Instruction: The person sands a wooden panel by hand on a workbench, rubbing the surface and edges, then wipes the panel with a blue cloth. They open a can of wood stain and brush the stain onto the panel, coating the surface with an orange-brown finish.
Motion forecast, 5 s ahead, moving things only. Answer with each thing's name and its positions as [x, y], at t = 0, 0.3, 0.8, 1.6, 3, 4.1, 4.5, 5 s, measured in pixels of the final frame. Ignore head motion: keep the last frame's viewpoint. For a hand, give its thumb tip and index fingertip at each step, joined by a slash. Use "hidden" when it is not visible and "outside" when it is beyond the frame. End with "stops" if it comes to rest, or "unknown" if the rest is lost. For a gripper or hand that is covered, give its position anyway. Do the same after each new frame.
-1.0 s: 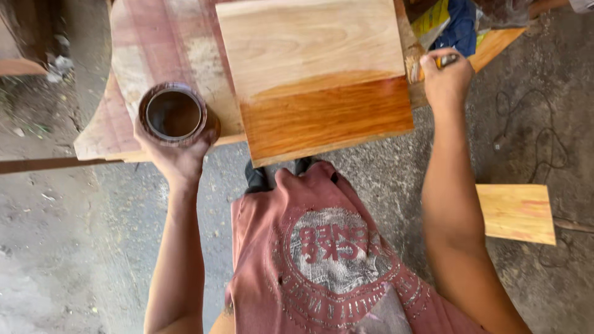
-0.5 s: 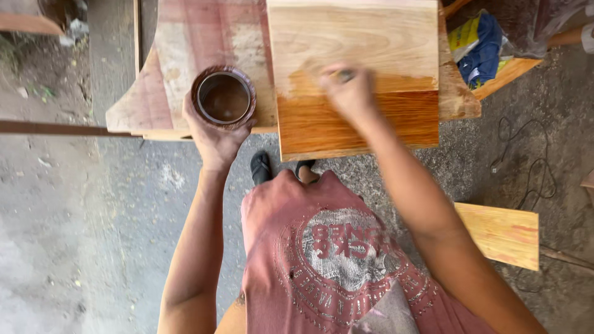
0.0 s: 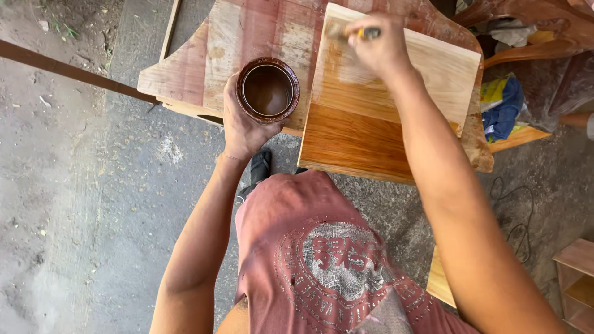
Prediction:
open can of wood stain: [267, 91] [267, 92] [269, 89] [297, 98] [286, 56] [284, 54] [279, 54] [278, 54]
yellow-handled paintbrush: [355, 33] [328, 116] [332, 98] [333, 102] [376, 81] [409, 27] [402, 39] [474, 54]
left hand: [285, 118]/[239, 73] [287, 118]/[239, 73] [287, 123]/[238, 69] [310, 124]/[277, 73] [306, 86]/[254, 37] [306, 82]/[251, 33] stops
right hand: [344, 44]/[341, 40] [323, 108]/[319, 103] [327, 92]/[324, 84] [325, 101]/[331, 96] [376, 75]/[379, 78] [405, 14]/[402, 22] [406, 33]/[410, 34] [463, 39]/[463, 45]

